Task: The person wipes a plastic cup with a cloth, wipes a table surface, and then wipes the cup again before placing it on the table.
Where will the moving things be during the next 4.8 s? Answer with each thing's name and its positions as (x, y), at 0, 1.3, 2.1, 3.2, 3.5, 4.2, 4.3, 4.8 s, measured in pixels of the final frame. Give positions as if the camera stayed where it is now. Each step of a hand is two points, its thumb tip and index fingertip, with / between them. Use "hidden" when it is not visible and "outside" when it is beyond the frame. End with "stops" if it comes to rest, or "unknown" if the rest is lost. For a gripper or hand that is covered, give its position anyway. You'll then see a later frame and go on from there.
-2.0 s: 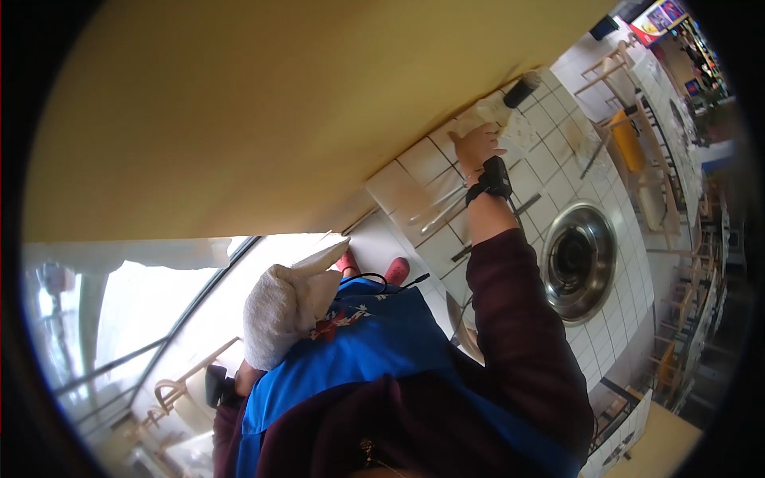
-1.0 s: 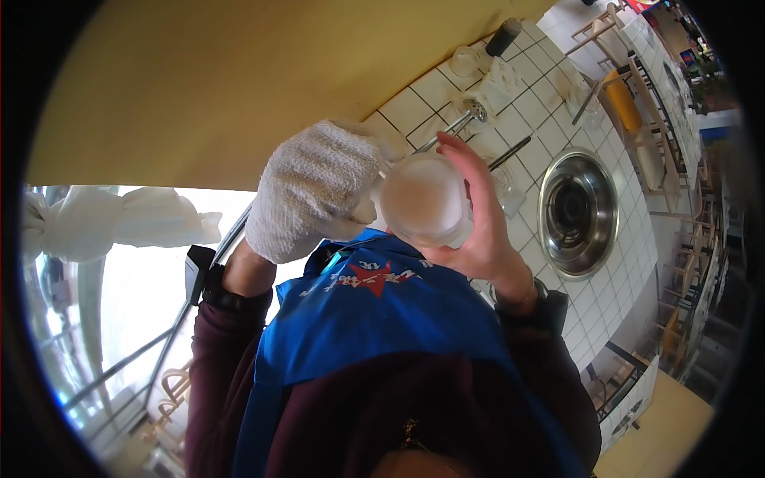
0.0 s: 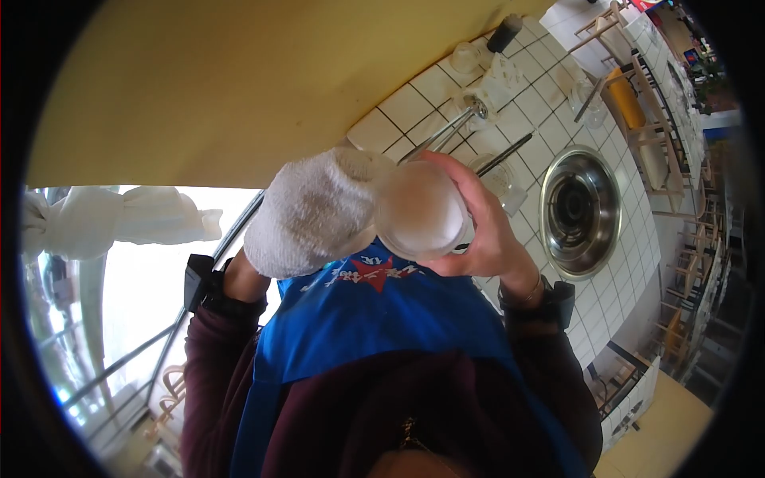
white cleaning cloth: (317, 213) (308, 252) (312, 237) (310, 221) (309, 227) (313, 244) (309, 243) (308, 230)
clear plastic cup with small spoon: (422, 212) (434, 229) (430, 170) (424, 172) (422, 175) (416, 186) (414, 186) (419, 181)
left hand: (362, 230)/(368, 174) (341, 281)/(365, 228) (361, 250)/(384, 208) (344, 238)/(355, 194) (347, 237)/(353, 197) (349, 277)/(359, 224) (348, 273)/(359, 222) (357, 227)/(377, 191)
right hand: (425, 256)/(429, 154) (463, 279)/(418, 166) (408, 211)/(457, 127) (395, 208)/(460, 128) (400, 215)/(449, 134) (398, 228)/(440, 141) (398, 229)/(439, 140) (403, 221)/(444, 135)

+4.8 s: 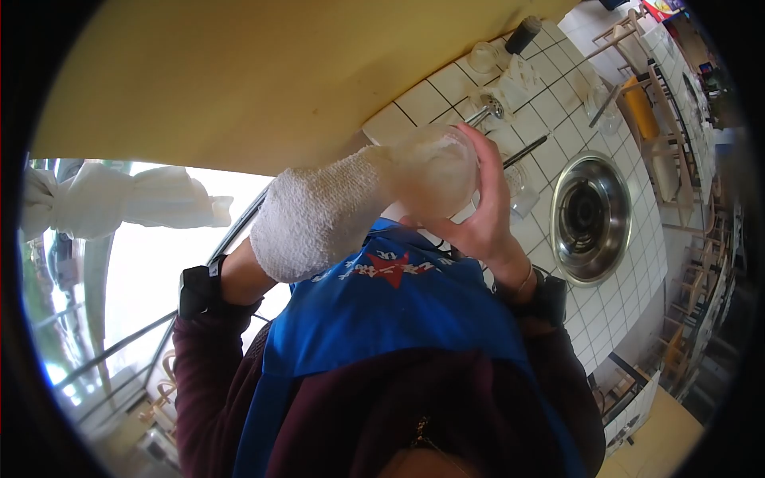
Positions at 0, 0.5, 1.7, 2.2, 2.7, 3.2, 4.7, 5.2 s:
white cleaning cloth: (320, 215) (331, 155) (343, 162) (317, 184) (333, 197) (324, 198) (340, 168) (332, 177)
clear plastic cup with small spoon: (435, 172) (412, 193) (420, 186) (400, 174) (408, 172) (419, 168) (401, 132) (405, 127)
left hand: (370, 215)/(392, 179) (365, 185)/(378, 125) (373, 202)/(395, 132) (354, 224)/(381, 153) (372, 217)/(381, 168) (379, 203)/(368, 166) (398, 166)/(357, 106) (397, 165)/(360, 98)
right hand: (417, 212)/(462, 128) (406, 239)/(433, 132) (400, 222)/(437, 132) (406, 212)/(414, 126) (413, 160)/(414, 137) (457, 132)/(408, 134) (355, 179)/(401, 101) (387, 163)/(400, 88)

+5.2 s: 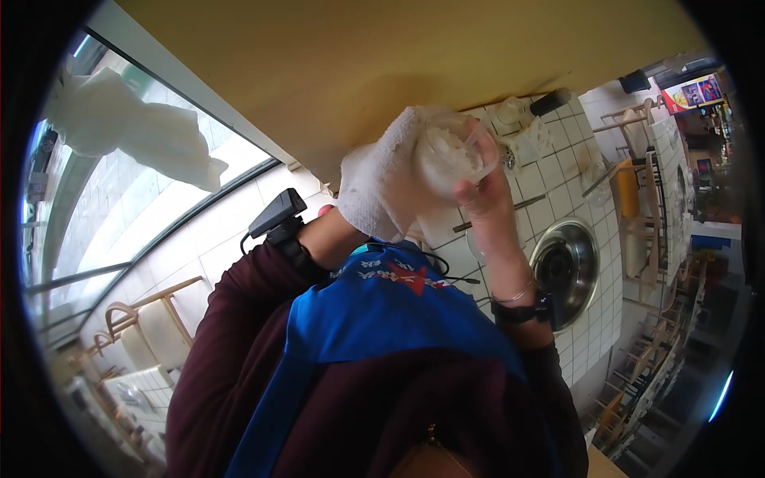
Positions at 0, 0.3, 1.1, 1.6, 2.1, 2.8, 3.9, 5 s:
white cleaning cloth: (382, 177) (402, 167) (379, 189) (375, 176) (372, 192) (369, 217) (328, 218) (257, 233)
clear plastic cup with small spoon: (454, 155) (459, 163) (443, 175) (428, 200) (428, 203) (432, 177) (466, 144) (466, 144)
clear plastic cup with white contents: (509, 112) (509, 112) (509, 112) (509, 112) (509, 112) (509, 112) (514, 109) (372, 281)
left hand: (444, 186)/(436, 117) (444, 174)/(440, 118) (448, 191)/(437, 135) (431, 196)/(434, 150) (422, 228)/(439, 170) (398, 223)/(405, 223) (357, 209)/(362, 204) (280, 270)/(304, 247)
right hand: (466, 184)/(474, 123) (424, 198)/(476, 129) (430, 217)/(480, 130) (433, 229)/(454, 153) (424, 235)/(441, 164) (440, 203)/(453, 140) (504, 111)/(528, 99) (328, 323)/(419, 251)

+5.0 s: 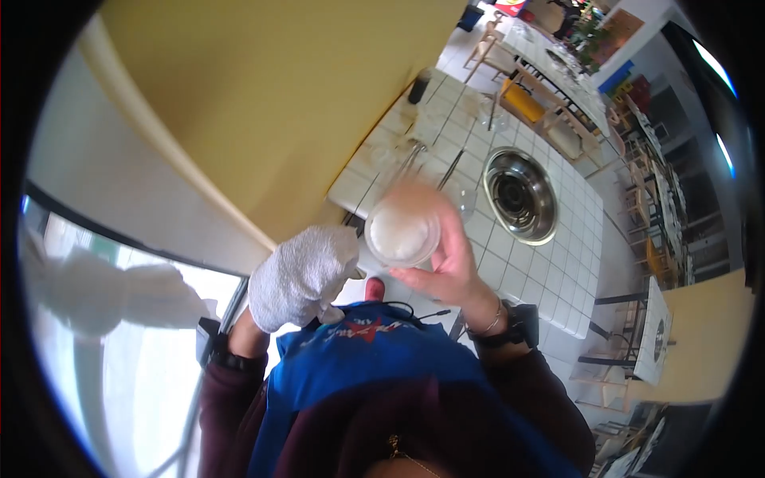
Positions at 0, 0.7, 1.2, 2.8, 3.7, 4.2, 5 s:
white cleaning cloth: (305, 277) (274, 278) (278, 279) (290, 294) (299, 313) (296, 290) (323, 282)
clear plastic cup with white contents: (402, 231) (330, 271) (354, 251) (340, 292) (357, 237) (337, 240) (356, 233)
left hand: (335, 296)/(344, 259) (315, 279)/(312, 254) (308, 311)/(312, 262) (326, 307)/(333, 275) (337, 325)/(345, 311) (333, 301)/(323, 276) (366, 313)/(350, 267)
right hand: (396, 274)/(412, 190) (336, 292)/(335, 229) (339, 286)/(359, 216) (348, 249)/(332, 286) (386, 227)/(354, 219) (371, 237)/(324, 236) (374, 265)/(357, 229)

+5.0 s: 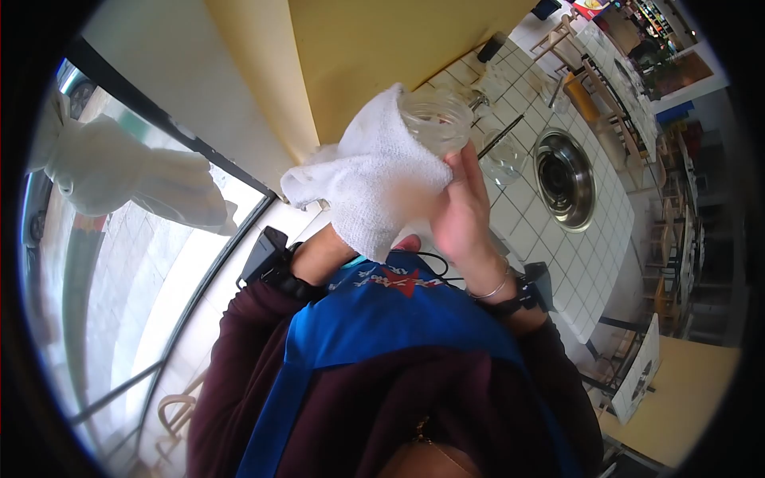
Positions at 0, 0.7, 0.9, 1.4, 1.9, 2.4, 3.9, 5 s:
white cleaning cloth: (377, 177) (354, 195) (349, 187) (346, 205) (364, 216) (360, 226) (471, 342) (575, 439)
clear plastic cup with white contents: (435, 124) (431, 137) (423, 135) (384, 211) (426, 146) (406, 118) hidden hidden
left hand: (412, 224)/(412, 166) (392, 199)/(398, 158) (399, 200)/(395, 141) (406, 227)/(405, 163) (395, 236)/(403, 198) (380, 217)/(378, 215) (492, 348)/(490, 342) (568, 435)/(576, 442)
right hand: (455, 151)/(439, 119) (461, 149)/(430, 120) (431, 162)/(439, 117) (367, 242)/(397, 172) (417, 164)/(436, 132) (407, 128)/(423, 107) (495, 433)/(499, 422) (577, 436)/(573, 433)

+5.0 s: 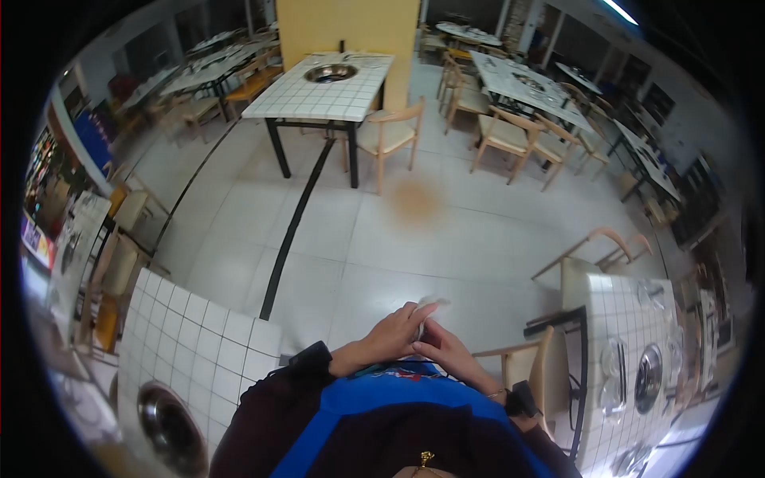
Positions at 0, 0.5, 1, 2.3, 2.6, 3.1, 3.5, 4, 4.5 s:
white cleaning cloth: (426, 317) (355, 202) (348, 140) (352, 91) (301, 95) (335, 93) (317, 104) (327, 103) (327, 100)
left hand: (420, 344)/(431, 304) (360, 204)/(357, 181) (292, 155)/(290, 147) (275, 119)/(273, 121) (274, 118)/(273, 120) (263, 116)/(263, 117) (257, 116)/(257, 117) (262, 118)/(261, 121) (273, 111)/(271, 114)
right hand: (415, 345)/(414, 336) (356, 225)/(340, 207) (357, 122)/(355, 131) (347, 88)/(352, 82) (295, 100)/(291, 96) (336, 90)/(336, 87) (324, 89)/(323, 88) (331, 88)/(333, 86) (329, 88)/(333, 86)

